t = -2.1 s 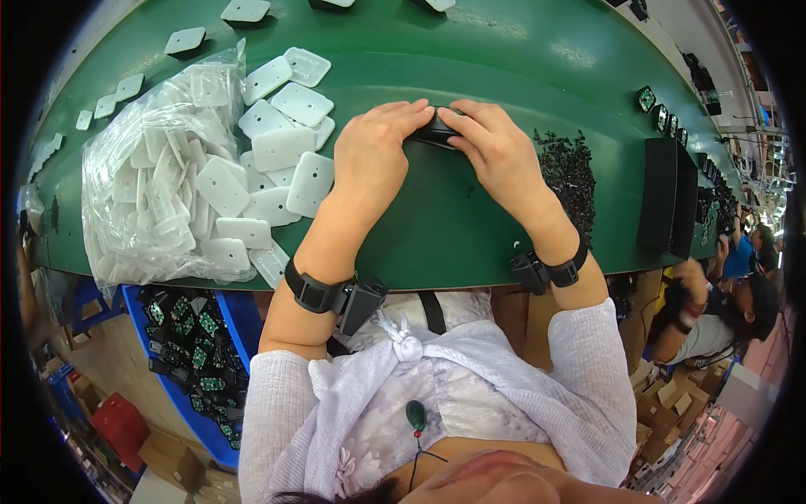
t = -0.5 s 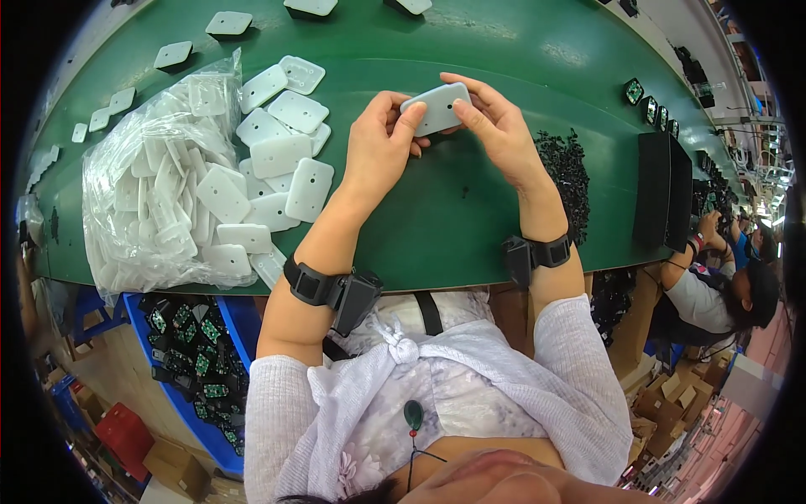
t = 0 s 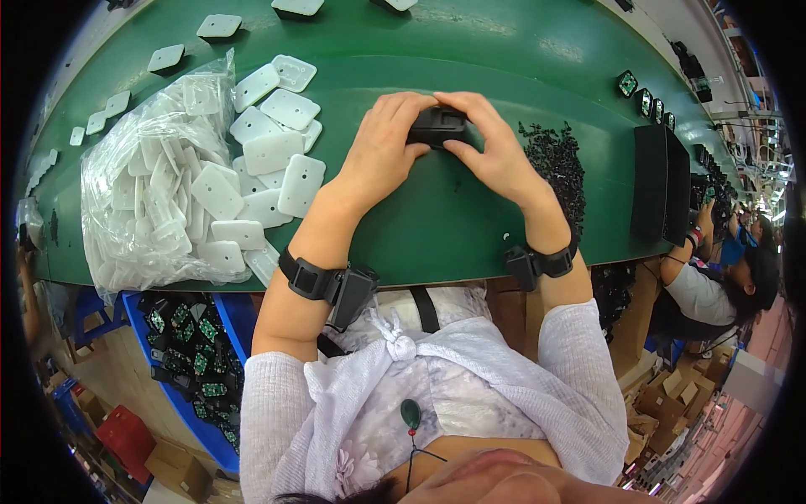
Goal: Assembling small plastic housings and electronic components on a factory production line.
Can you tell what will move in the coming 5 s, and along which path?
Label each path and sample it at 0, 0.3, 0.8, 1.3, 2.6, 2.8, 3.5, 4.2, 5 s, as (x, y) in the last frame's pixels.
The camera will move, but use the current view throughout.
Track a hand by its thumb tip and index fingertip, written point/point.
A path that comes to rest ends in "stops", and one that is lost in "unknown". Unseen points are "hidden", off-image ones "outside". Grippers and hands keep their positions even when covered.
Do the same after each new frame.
black plastic housing: (437, 125) (444, 121) (467, 101) (467, 101) (472, 109) (467, 106) (429, 130) (427, 87) (397, 71)
white plastic cover: (429, 130) (432, 144) (434, 131) (432, 131) (435, 131) (431, 129) (434, 110) (436, 92) (406, 73)
left hand: (425, 142)/(433, 101) (424, 147)/(428, 93) (418, 144)/(430, 93) (418, 142)/(434, 93) (417, 141)/(435, 95) (408, 127)/(426, 88) (393, 134)/(420, 113) (422, 106)/(418, 102) (407, 89)/(383, 66)
right hand: (450, 138)/(442, 96) (459, 129)/(457, 96) (459, 127)/(460, 115) (450, 131)/(451, 124) (476, 121)/(480, 89) (471, 125)/(475, 91) (446, 140)/(437, 108) (439, 85)/(439, 61) (413, 56)/(402, 37)

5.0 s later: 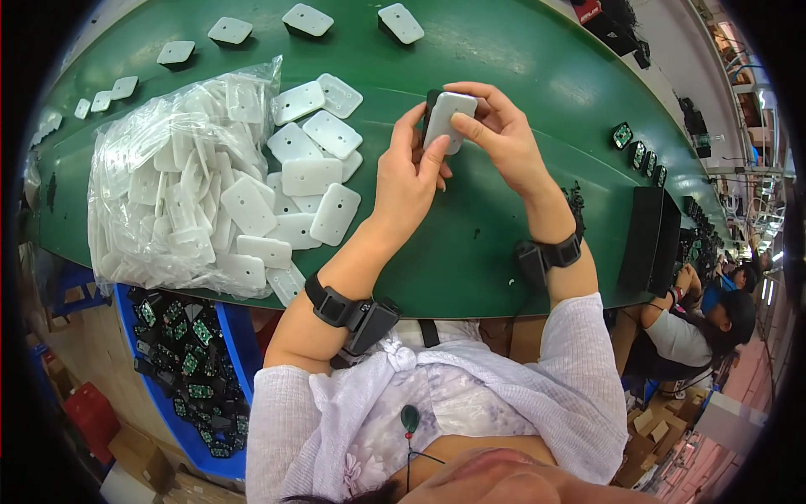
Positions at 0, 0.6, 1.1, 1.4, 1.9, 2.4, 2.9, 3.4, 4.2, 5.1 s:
black plastic housing: (440, 117) (455, 111) (483, 57) (464, 51) stops
white plastic cover: (450, 122) (463, 117) (492, 54) (472, 45) stops
white plastic cover: (334, 214) (334, 214) (334, 214) (334, 214) (334, 214) (334, 214) (334, 214) (404, 178) (450, 190) (444, 194)
white plastic cover: (286, 282) (286, 282) (286, 282) (286, 282) (308, 252) (300, 225) stops
left hand: (448, 137)/(426, 108) (450, 144)/(435, 116) (491, 194)/(485, 183) (482, 204)/(480, 193) (503, 223)/(511, 204) (444, 242)/(461, 226) (365, 205)/(362, 165) (400, 188)/(412, 166) (442, 177)/(452, 151) (435, 193)/(450, 165)
right hand: (462, 110)/(451, 85) (472, 105)/(470, 83) (485, 42)/(483, 34) (357, 188)/(320, 183) (349, 236)/(320, 257) (412, 164)/(385, 152) (467, 241)/(472, 232) (467, 237)/(465, 227) (468, 167)/(468, 164) (512, 185)/(512, 179)

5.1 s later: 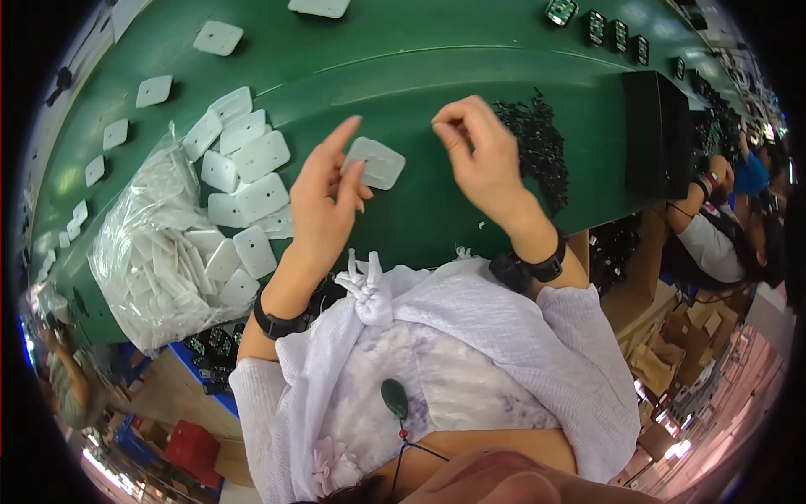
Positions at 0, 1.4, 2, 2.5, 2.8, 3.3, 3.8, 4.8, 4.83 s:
white plastic cover: (374, 164) (370, 170) (367, 168) (376, 168) (391, 166) (390, 171) (403, 171) (402, 162) (404, 163)
handful of small black pins: hidden hidden hidden (664, 153) (584, 133) (539, 124) stops
left hand: (362, 168)/(367, 133) (379, 167)/(379, 136) (379, 162)/(377, 133) (382, 165)/(383, 137) (390, 165)/(394, 138) (375, 173)/(374, 144) (379, 174)/(395, 163) (377, 173)/(387, 157) (380, 173)/(390, 156)
right hand: (449, 125)/(446, 119) (647, 134)/(658, 138) (614, 136)/(616, 125) (663, 124)/(651, 124) (567, 109)/(563, 111) (541, 121)/(547, 112) (530, 120)/(540, 122) (461, 150)/(462, 144) (453, 154)/(456, 149)

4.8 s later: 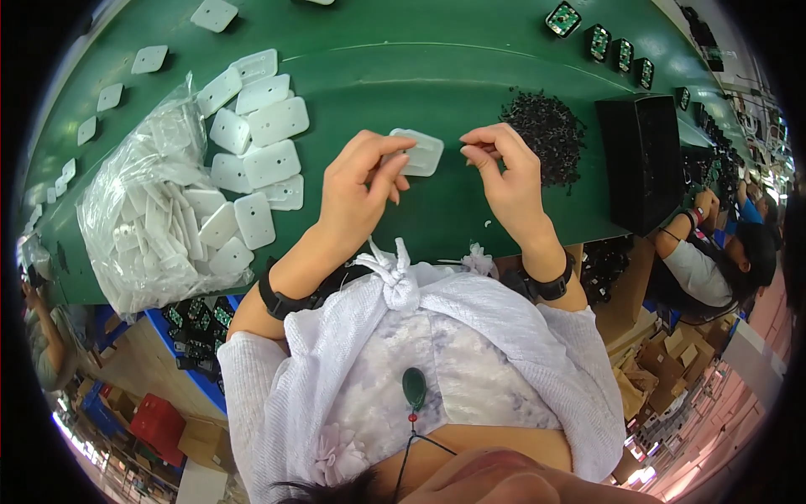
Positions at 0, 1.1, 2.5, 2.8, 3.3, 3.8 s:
white plastic cover: (416, 152) (409, 142) (369, 143) (378, 149) (408, 139) hidden
black plastic housing: (563, 19) (563, 19) hidden (543, 32) (468, 104) (406, 137)
small black pin: (463, 145) (407, 150) (363, 136) (381, 137) (411, 139) hidden
left hand: (397, 156)/(409, 141) (396, 158)/(392, 133) (347, 120)/(352, 115) (384, 128)/(369, 103) (385, 156)/(396, 120) (354, 158)/(386, 124)
right hand: (469, 148)/(473, 144) (421, 157)/(426, 151) (505, 17)/(519, 13) outside (472, 120)/(473, 88) (419, 154)/(404, 124)

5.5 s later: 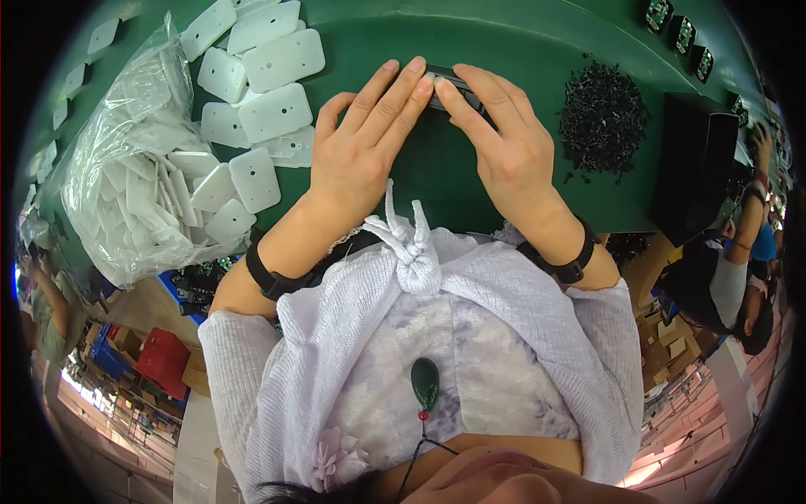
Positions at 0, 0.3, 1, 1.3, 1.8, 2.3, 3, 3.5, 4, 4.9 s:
white plastic cover: hidden (430, 98) (447, 94) (445, 107) (446, 113) (440, 118) (443, 82) hidden hidden hidden
black plastic housing: (448, 89) (464, 77) (439, 83) (436, 94) (438, 103) (436, 108) (439, 67) hidden hidden hidden
white plastic cover: outside outside outside outside outside outside outside outside outside (433, 130)
left hand: (388, 123)/(423, 78) (421, 85)/(426, 51) (450, 105)/(430, 75) (450, 116)/(430, 83) (448, 122)/(427, 85) (443, 124)/(433, 87) (442, 114)/(412, 62) (248, 32)/(236, 8) (240, 6)/outside (429, 131)/(438, 100)
right hand: (469, 113)/(442, 83) (478, 78)/(464, 39) (475, 89)/(458, 51) (493, 97)/(461, 60) (461, 113)/(451, 71) (465, 112)/(450, 76) (461, 76)/(450, 30) outside outside (524, 131)/(522, 114)

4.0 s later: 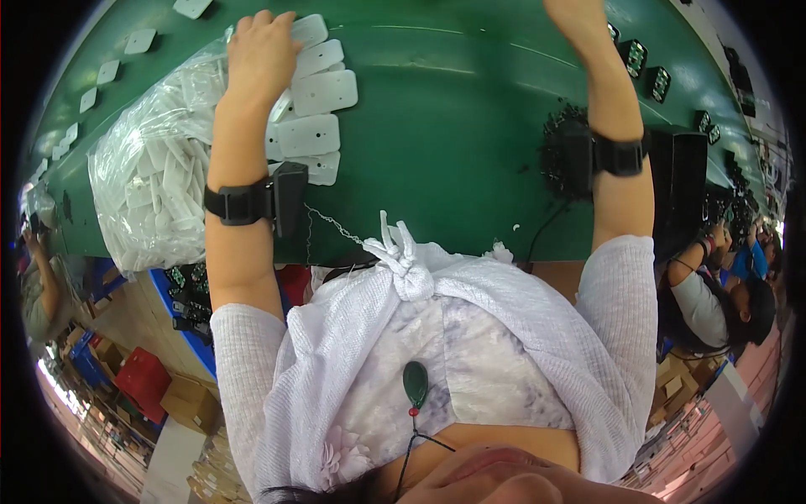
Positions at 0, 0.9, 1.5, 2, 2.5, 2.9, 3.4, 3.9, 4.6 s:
white plastic cover: (304, 33) (435, 163) (442, 152) (446, 133) (450, 130) (448, 139) (452, 149) (460, 155) (432, 134)
black plastic housing: (609, 35) (609, 35) (609, 35) (609, 35) (609, 35) (609, 35) (609, 35) (609, 35) (567, 29)
small black pin: hidden (496, 152) (444, 140) (444, 133) (439, 139) (448, 144) (449, 151) (450, 157) hidden
left hand: (284, 41)/(284, 16) (431, 161)/(439, 136) (434, 146)/(443, 134) (429, 144)/(432, 123) (435, 146)/(435, 137) (436, 145)/(434, 143) (442, 153)/(435, 150) (437, 158)/(443, 152) (433, 101)/(433, 93)
right hand: outside (508, 162)/(505, 147) (453, 149)/(456, 138) (457, 147)/(462, 143) (448, 144)/(456, 144) (464, 144)/(481, 117) (452, 156)/(458, 142) (457, 163)/(468, 160) (557, 0)/outside

